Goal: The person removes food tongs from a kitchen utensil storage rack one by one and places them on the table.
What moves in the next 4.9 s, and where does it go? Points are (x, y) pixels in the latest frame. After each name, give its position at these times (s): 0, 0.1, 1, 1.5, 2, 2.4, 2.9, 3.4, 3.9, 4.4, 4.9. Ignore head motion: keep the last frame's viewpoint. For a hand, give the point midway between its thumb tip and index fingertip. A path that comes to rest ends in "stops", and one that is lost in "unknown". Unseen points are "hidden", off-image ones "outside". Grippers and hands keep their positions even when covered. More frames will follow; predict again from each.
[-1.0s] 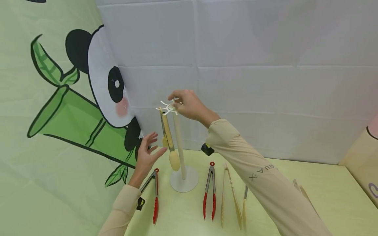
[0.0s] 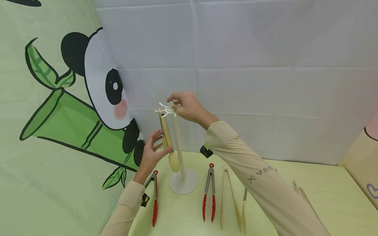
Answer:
yellow silicone-tipped steel tongs: (168, 140) (168, 139) (168, 141) (165, 141) (164, 140) (165, 142) (166, 145) (167, 151) (168, 156) (173, 162) (176, 167)
left hand: (161, 138) (162, 138) (162, 137) (158, 138) (158, 138) (158, 139) (159, 142) (159, 148) (160, 152) (164, 157) (167, 163)

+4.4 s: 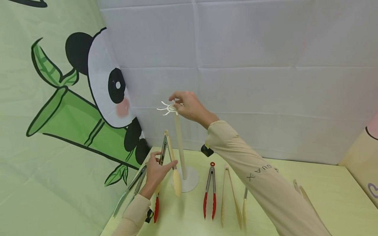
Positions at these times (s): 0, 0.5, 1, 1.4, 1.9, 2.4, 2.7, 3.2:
yellow silicone-tipped steel tongs: (172, 161) (176, 167) (178, 172) (181, 177) (181, 180) stops
left hand: (164, 156) (166, 162) (169, 166) (170, 171) (171, 175) stops

